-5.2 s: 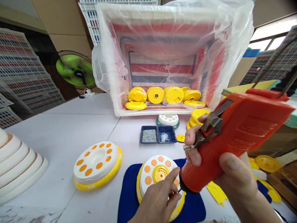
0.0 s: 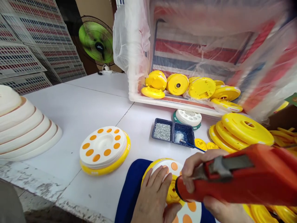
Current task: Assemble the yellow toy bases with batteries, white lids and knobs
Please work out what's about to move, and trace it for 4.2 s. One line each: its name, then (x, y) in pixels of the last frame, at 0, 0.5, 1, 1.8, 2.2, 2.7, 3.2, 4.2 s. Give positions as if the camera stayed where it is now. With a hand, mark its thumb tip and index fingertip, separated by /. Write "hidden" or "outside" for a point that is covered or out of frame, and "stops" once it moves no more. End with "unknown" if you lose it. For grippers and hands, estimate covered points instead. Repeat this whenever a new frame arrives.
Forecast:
round yellow knob: (173, 190) (173, 190) (173, 190) (174, 185) (173, 184) (173, 184) (170, 181) (174, 183)
orange electric screwdriver: (239, 178) (249, 150) (255, 132) outside stops
left hand: (181, 204)/(175, 176) (134, 190)/(139, 176) (134, 190)/(139, 178) (158, 219)/(152, 167) (157, 220)/(150, 168) (157, 214)/(149, 168) (139, 185)/(139, 173) (153, 175)/(154, 162)

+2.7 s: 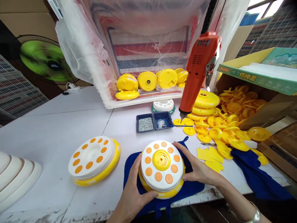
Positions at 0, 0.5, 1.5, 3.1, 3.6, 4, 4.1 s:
yellow toy base with white orange-dotted lid: (162, 168) (161, 169) (164, 169) hidden hidden hidden (146, 187)
flat yellow battery cover: (204, 154) (204, 154) (204, 154) (204, 154) (202, 152) (194, 152) (188, 153)
left hand: (153, 186)/(139, 157) (136, 175)/(135, 167) (143, 161)/(143, 152) unknown
right hand: (181, 176)/(177, 144) (187, 155)/(184, 152) (179, 153)/(173, 145) (208, 166)/(202, 159) (206, 155)/(202, 150) (194, 146)/(200, 149) (187, 146)/(192, 150)

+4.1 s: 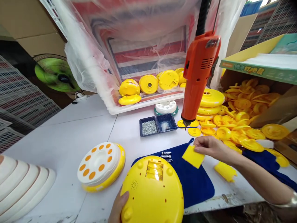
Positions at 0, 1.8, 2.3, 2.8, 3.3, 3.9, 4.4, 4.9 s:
yellow toy base with white orange-dotted lid: (152, 192) hidden (155, 182) stops
orange electric screwdriver: (199, 76) (199, 76) (196, 92) (214, 79) (223, 96) (231, 94) (242, 108) (233, 120)
flat yellow battery cover: (194, 156) hidden (163, 170) (163, 170) (163, 170) (163, 170) hidden hidden
right hand: (192, 149)/(199, 152) (214, 118)/(212, 119) (197, 91)/(175, 105) (218, 95)/(189, 91) (229, 109)/(198, 109) (240, 117)/(206, 110) (224, 130)/(204, 109) (214, 157)/(194, 132)

